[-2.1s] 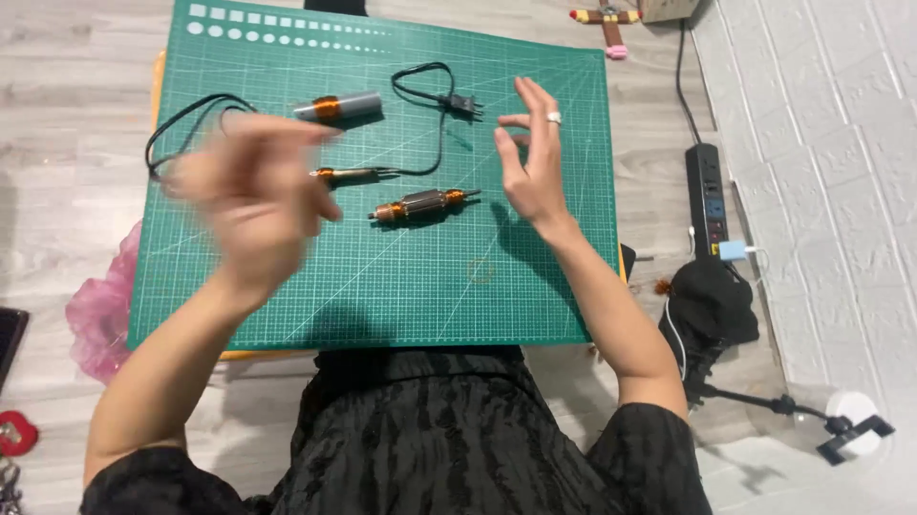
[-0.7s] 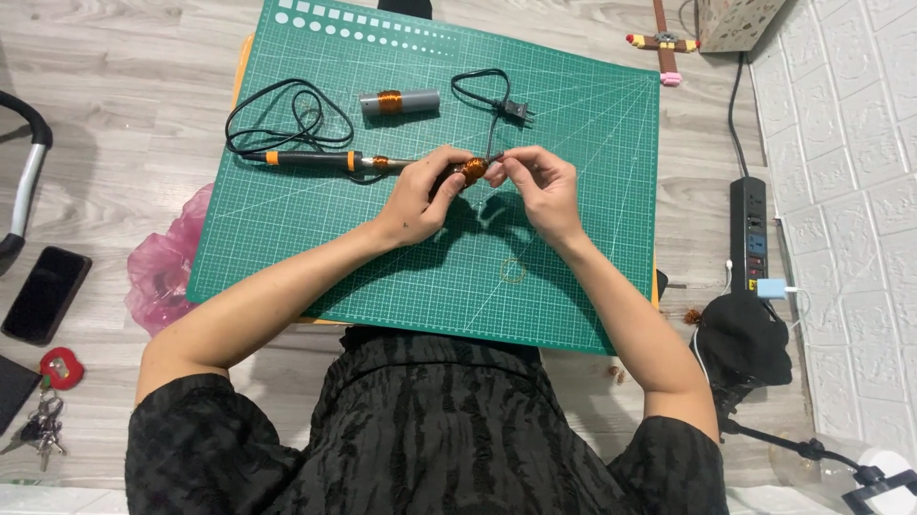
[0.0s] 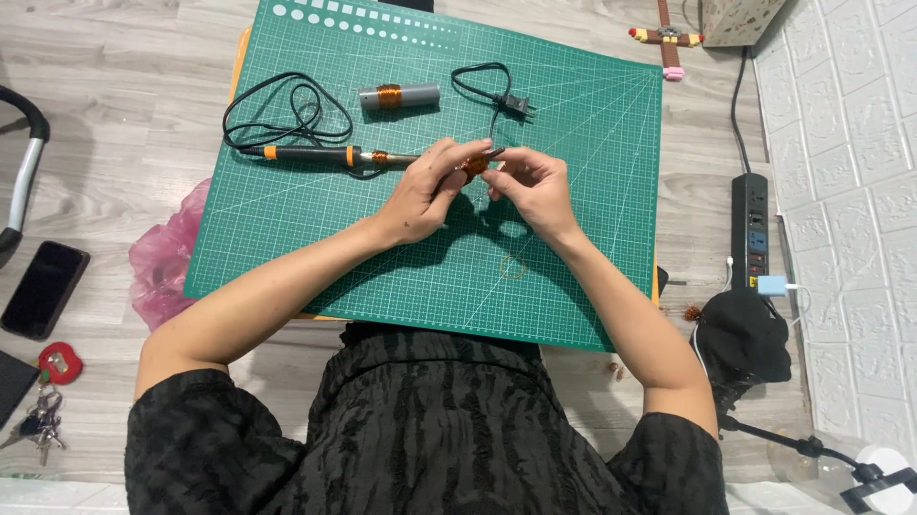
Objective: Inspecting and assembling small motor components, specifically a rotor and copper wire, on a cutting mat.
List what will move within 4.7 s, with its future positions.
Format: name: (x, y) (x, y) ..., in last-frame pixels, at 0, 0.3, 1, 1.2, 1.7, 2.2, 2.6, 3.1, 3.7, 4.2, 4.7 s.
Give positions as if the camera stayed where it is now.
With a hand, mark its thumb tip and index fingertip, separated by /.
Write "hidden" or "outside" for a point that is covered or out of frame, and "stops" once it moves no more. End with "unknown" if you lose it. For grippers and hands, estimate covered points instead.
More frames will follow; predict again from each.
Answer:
motor rotor with copper windings: (450, 173) (450, 174) (451, 172) (449, 173) (451, 160) (437, 159) (424, 155) (419, 155) (392, 140) (394, 140) (387, 145)
left hand: (463, 169)/(488, 139) (462, 172)/(489, 151) (464, 170)/(482, 148) (466, 170)/(491, 153) (441, 145)/(466, 125) (438, 134)/(462, 137) (422, 120)/(442, 132) (400, 110)/(420, 121) (364, 91)/(393, 103) (365, 94)/(396, 103) (360, 96)/(387, 106)
right hand: (485, 172)/(488, 152) (481, 177)/(485, 150) (481, 172)/(485, 151) (478, 174)/(482, 152) (488, 168)/(474, 152) (489, 175)/(476, 169) (467, 203)/(471, 206) (467, 208)/(455, 202) (434, 245)/(418, 222) (472, 206)/(471, 206) (525, 171)/(514, 171)

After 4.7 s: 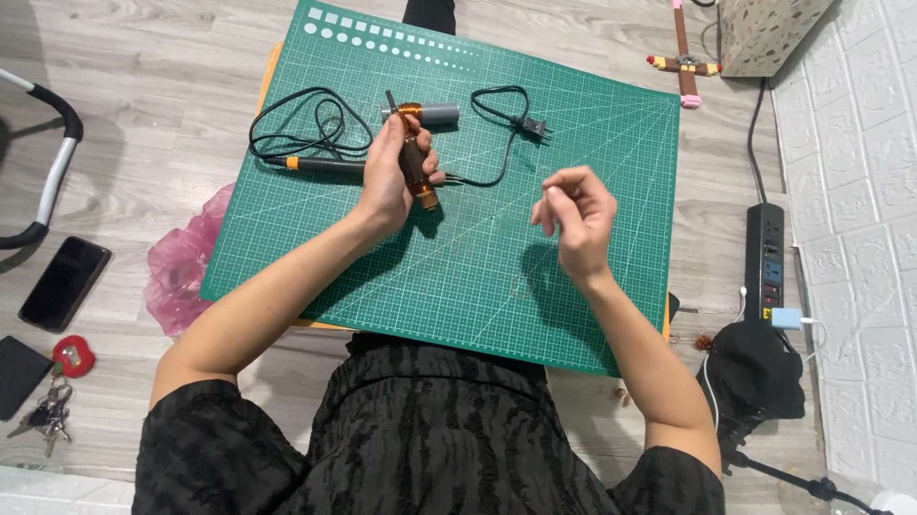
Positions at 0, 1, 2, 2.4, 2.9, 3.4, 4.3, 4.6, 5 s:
motor rotor with copper windings: (413, 162) (403, 162) (412, 172) (421, 168) (407, 158) (404, 157) (453, 207) (454, 206) (462, 220)
left hand: (389, 114)/(414, 124) (376, 124)/(399, 129) (385, 127)/(409, 133) (383, 124)/(410, 131) (372, 118)/(397, 124) (386, 108)/(411, 118) (476, 188)/(483, 195) (478, 191)/(480, 193) (485, 228)/(486, 201)
right hand: (546, 193)/(536, 193) (527, 192)/(529, 164) (527, 207)/(496, 202) (475, 260)/(444, 258) (471, 269)/(444, 270) (566, 186)/(543, 186) (484, 219)/(482, 205) (496, 209)/(485, 207) (502, 220)/(494, 222)

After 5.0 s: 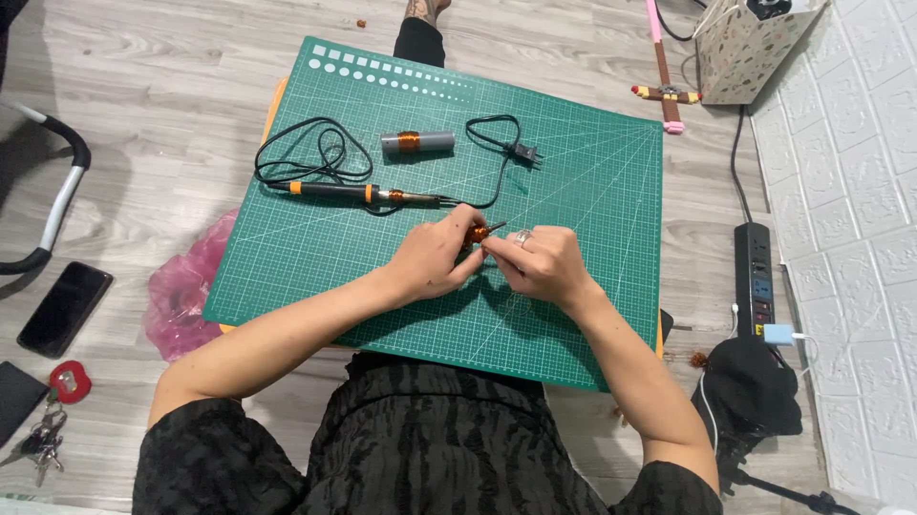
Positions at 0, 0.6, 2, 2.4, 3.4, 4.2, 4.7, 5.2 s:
motor rotor with copper windings: (456, 242) (457, 261) (460, 251) (459, 262) (455, 241) (443, 234) (454, 251) (440, 218)
left hand: (477, 249)/(478, 224) (479, 262)/(488, 236) (483, 253)/(470, 234) (477, 258)/(470, 252) (478, 240)/(481, 219) (467, 241)/(478, 219) (482, 255)/(480, 235) (469, 214)/(476, 201)

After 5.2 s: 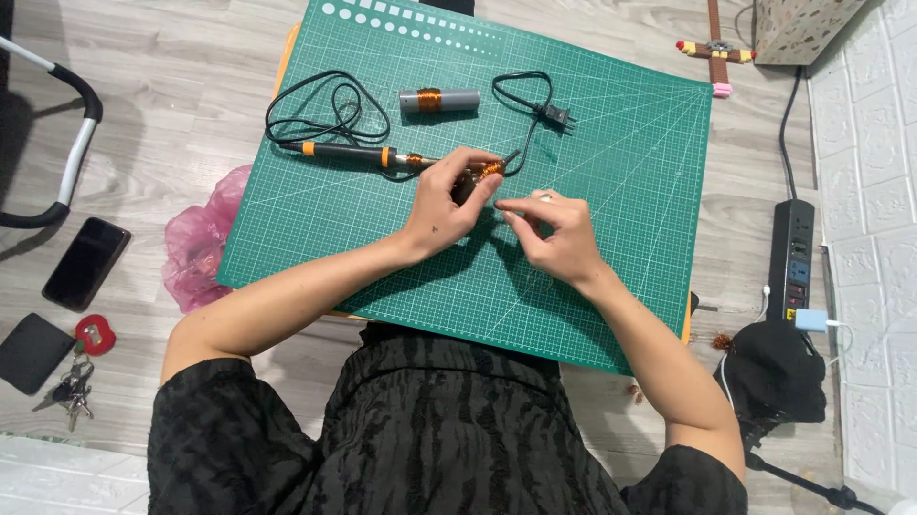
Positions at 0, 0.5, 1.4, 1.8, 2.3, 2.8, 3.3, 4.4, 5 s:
motor rotor with copper windings: (466, 185) (482, 225) (479, 189) (479, 191) (472, 177) (459, 169) (454, 165) (452, 160) (432, 153)
left hand: (498, 181)/(506, 166) (510, 224)/(512, 208) (501, 188)/(507, 164) (497, 194)/(504, 163) (472, 151)/(498, 156) (440, 134)/(469, 128) (439, 138)/(459, 130) (421, 120)/(438, 116) (398, 115)/(422, 114)
right hand: (508, 213)/(500, 212) (528, 200)/(520, 199) (517, 213)/(507, 221) (497, 232)/(487, 201) (487, 246)/(480, 219) (486, 231)/(479, 208) (500, 224)/(495, 206) (492, 245)/(486, 242) (471, 249)/(470, 251)

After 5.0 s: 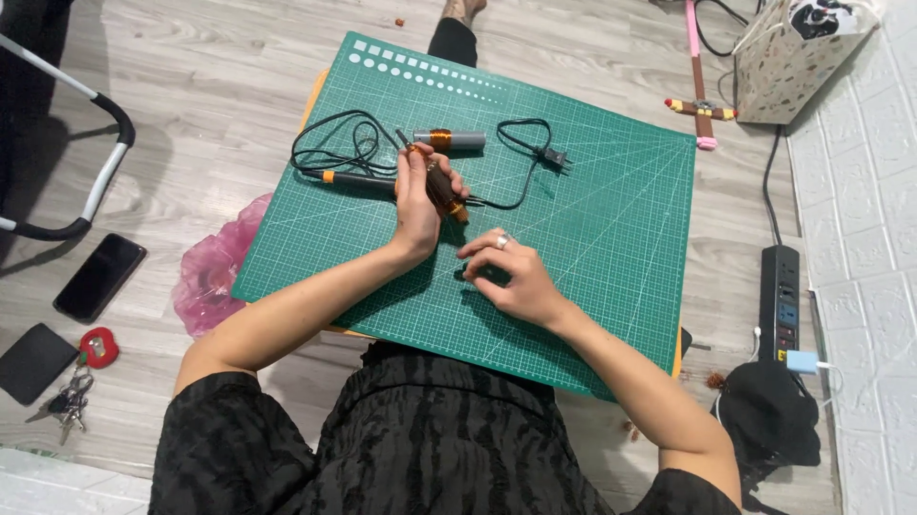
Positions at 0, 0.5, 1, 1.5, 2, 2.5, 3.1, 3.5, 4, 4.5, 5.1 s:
motor rotor with copper windings: (438, 185) (436, 183) (434, 186) (444, 192) (445, 194) (447, 194) (445, 194) (445, 192) (445, 188) (458, 198) (473, 228)
left hand: (410, 150)/(431, 150) (405, 157)/(428, 151) (403, 153)/(427, 151) (411, 163)/(434, 156) (426, 163)/(442, 159) (420, 162)/(441, 157) (421, 164)/(438, 156) (430, 162)/(444, 156) (446, 165)/(455, 162) (476, 186)/(487, 177) (498, 213)/(511, 208)
right hand: (472, 273)/(471, 275) (477, 261)/(486, 268) (487, 259)/(490, 256) (472, 277)/(464, 273) (513, 237)/(506, 236) (481, 287)/(468, 285) (495, 274)/(483, 269) (498, 273)/(485, 270) (559, 210)/(546, 216) (615, 191)/(599, 206) (540, 234)/(543, 222)

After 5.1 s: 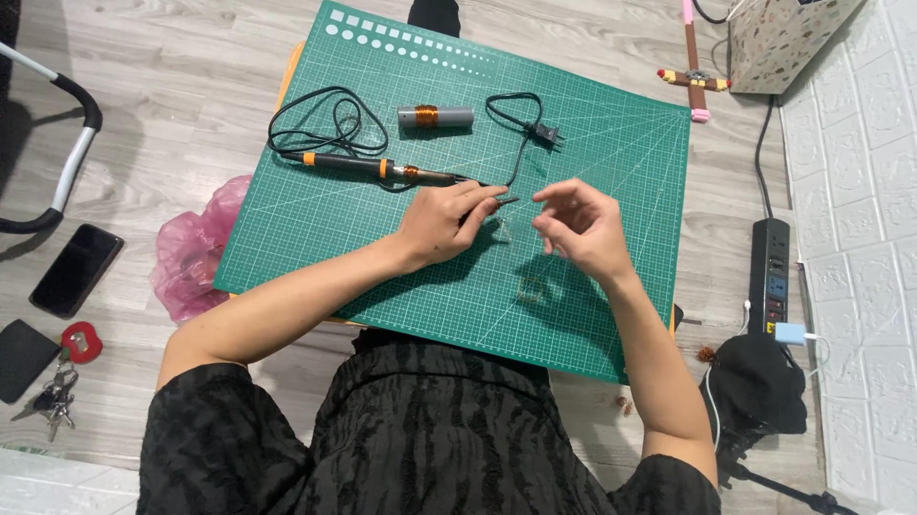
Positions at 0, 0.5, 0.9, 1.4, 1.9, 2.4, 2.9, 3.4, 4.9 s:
motor rotor with copper windings: (463, 212) (470, 224) (473, 231) (479, 238) (471, 214) (477, 224) (480, 230) (468, 210) (482, 241)
left hand: (489, 196)/(502, 190) (498, 217)/(505, 203) (502, 229)/(494, 222) (502, 247)/(516, 213) (501, 215)/(507, 193) (496, 225)/(501, 205) (503, 238)/(512, 202) (503, 215)/(501, 196) (509, 252)/(511, 220)
right hand: (533, 217)/(536, 204) (510, 221)/(501, 213) (528, 210)/(520, 211) (522, 209)/(526, 214) (513, 219)/(509, 220) (516, 219)/(512, 222) (522, 203)/(519, 209) (512, 209)/(508, 218) (518, 209)/(515, 206)

